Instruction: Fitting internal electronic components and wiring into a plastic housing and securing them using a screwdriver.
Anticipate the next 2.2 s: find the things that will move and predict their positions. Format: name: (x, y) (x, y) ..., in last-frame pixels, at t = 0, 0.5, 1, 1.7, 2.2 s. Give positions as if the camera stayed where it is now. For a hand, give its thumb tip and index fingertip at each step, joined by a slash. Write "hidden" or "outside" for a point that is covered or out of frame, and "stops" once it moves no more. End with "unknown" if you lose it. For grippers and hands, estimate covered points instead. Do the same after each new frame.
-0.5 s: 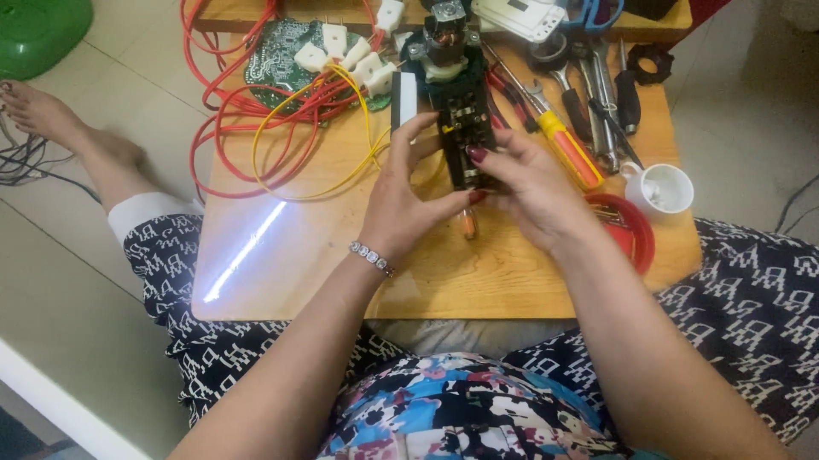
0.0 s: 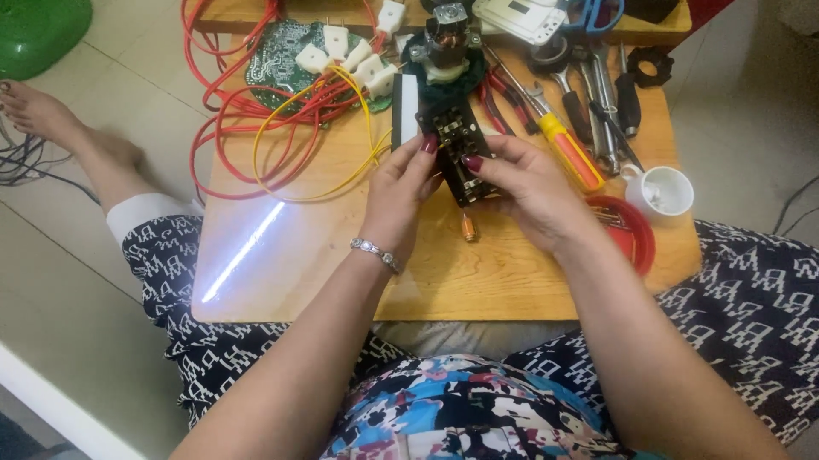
black plastic switch housing: (459, 153) (457, 157) (455, 160) (473, 151) (491, 200)
left hand: (433, 143)/(432, 130) (436, 148)/(432, 138) (436, 152)/(435, 151) (455, 169)/(459, 148) (444, 145)/(448, 139)
right hand: (469, 162)/(469, 142) (465, 165)/(465, 146) (465, 165)/(465, 143) (495, 163)/(487, 123) (515, 137)/(467, 135)

